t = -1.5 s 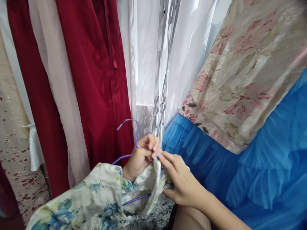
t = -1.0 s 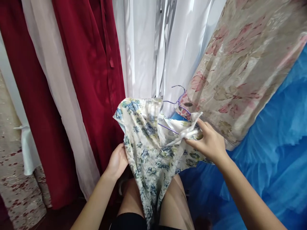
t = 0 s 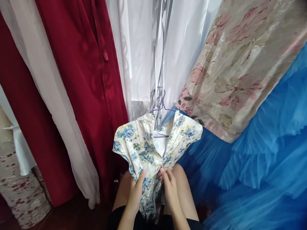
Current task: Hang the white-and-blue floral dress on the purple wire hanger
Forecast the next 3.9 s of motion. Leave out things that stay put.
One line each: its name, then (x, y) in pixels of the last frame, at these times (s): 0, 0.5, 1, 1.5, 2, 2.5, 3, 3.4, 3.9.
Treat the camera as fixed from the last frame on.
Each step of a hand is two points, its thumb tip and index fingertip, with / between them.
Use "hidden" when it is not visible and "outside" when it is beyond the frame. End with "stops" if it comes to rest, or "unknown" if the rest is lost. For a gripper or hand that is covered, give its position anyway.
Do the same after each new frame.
white-and-blue floral dress: (151, 152) (152, 160) (158, 149) (155, 148) (156, 144) (154, 146) (160, 148) (161, 153) (160, 155)
left hand: (144, 168)/(141, 162) (142, 172)/(135, 165) (165, 174)/(167, 173) (162, 175)/(164, 177) (158, 163)/(157, 158) (163, 139)/(156, 135) (166, 144)/(165, 145) (164, 114)/(165, 115) (124, 146)/(123, 150)
right hand: (164, 166)/(161, 171) (172, 167)/(171, 176) (167, 173)/(170, 182) (167, 149)/(172, 157) (168, 126)/(168, 128) (165, 130)/(167, 134) (169, 123)/(170, 126) (168, 129)/(169, 133) (172, 153)/(173, 158)

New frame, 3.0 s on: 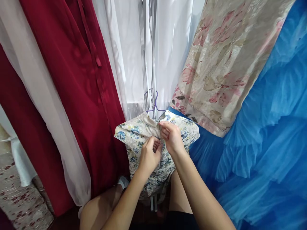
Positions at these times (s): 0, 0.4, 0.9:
white-and-blue floral dress: (154, 148) (155, 152) (157, 155)
left hand: (161, 144)/(160, 145) (155, 116)/(157, 117) (122, 149)/(121, 153)
right hand: (161, 123)/(162, 126) (161, 129)/(163, 133) (167, 152)/(169, 156)

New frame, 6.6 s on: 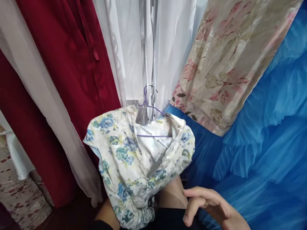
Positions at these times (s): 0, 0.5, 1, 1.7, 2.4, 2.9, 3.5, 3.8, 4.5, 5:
white-and-blue floral dress: hidden (142, 157) (147, 153) (146, 146) (143, 137) (153, 162) (170, 190) (164, 172) (146, 162) (145, 148)
right hand: outside/(187, 194) (153, 171)/(156, 180) (153, 174)/(154, 187) (151, 118)/(147, 125) (148, 138)/(147, 146) (163, 164)/(159, 168) (178, 169)/(177, 171) (189, 128)/(185, 124) (159, 117)/(160, 120) (163, 116)/(162, 118)

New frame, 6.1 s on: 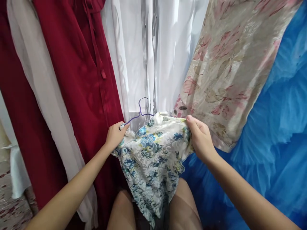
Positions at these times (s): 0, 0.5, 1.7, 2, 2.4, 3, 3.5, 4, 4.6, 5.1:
white-and-blue floral dress: (153, 160) (114, 197) (149, 170) (152, 171) (152, 169) (157, 162) (155, 162) (157, 164) (154, 165) (155, 163)
purple wire hanger: (141, 118) (113, 152) (152, 130) stops
left hand: (129, 124)/(124, 131) (131, 125)/(135, 137) (140, 180)/(138, 173) (141, 187)/(137, 183) (144, 193)/(137, 188) (160, 192)/(163, 197) (151, 126)/(151, 128) (154, 140)/(158, 141) (151, 132)/(152, 130) (117, 147)/(111, 147)
right hand: (187, 114)/(184, 126) (154, 193)/(145, 153) (184, 151)/(182, 131) (180, 173)/(180, 175) (157, 190)/(162, 200) (161, 196)/(168, 206) (156, 201)/(165, 210) (161, 143)/(157, 149) (155, 139)/(155, 149) (160, 162)/(158, 172)

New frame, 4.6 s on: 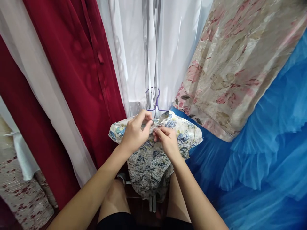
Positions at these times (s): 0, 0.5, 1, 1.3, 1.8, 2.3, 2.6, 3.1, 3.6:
white-and-blue floral dress: (153, 153) (154, 151) (165, 185) (152, 209) (165, 218) (172, 174) (152, 169) (154, 150) (155, 153)
left hand: (150, 121)/(151, 119) (117, 136)/(111, 137) (151, 172)/(144, 172) (149, 190)/(146, 181) outside/(162, 214) unknown
right hand: (154, 128)/(154, 138) (159, 151)/(157, 160) (162, 178)/(155, 182) (145, 213)/(149, 215) (167, 198)/(166, 204) (189, 134)/(189, 138) (169, 121)/(172, 128) (176, 119)/(175, 118) (191, 133)/(183, 135)

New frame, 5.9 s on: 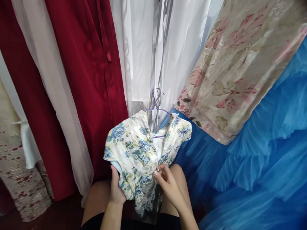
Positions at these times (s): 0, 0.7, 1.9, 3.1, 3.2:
white-and-blue floral dress: (144, 153) (148, 148) (148, 153) (154, 175) (152, 183)
right hand: (157, 172)/(157, 173) (152, 175)/(154, 185) (155, 126)/(156, 132) (164, 168)/(158, 165) (158, 172)/(150, 168)

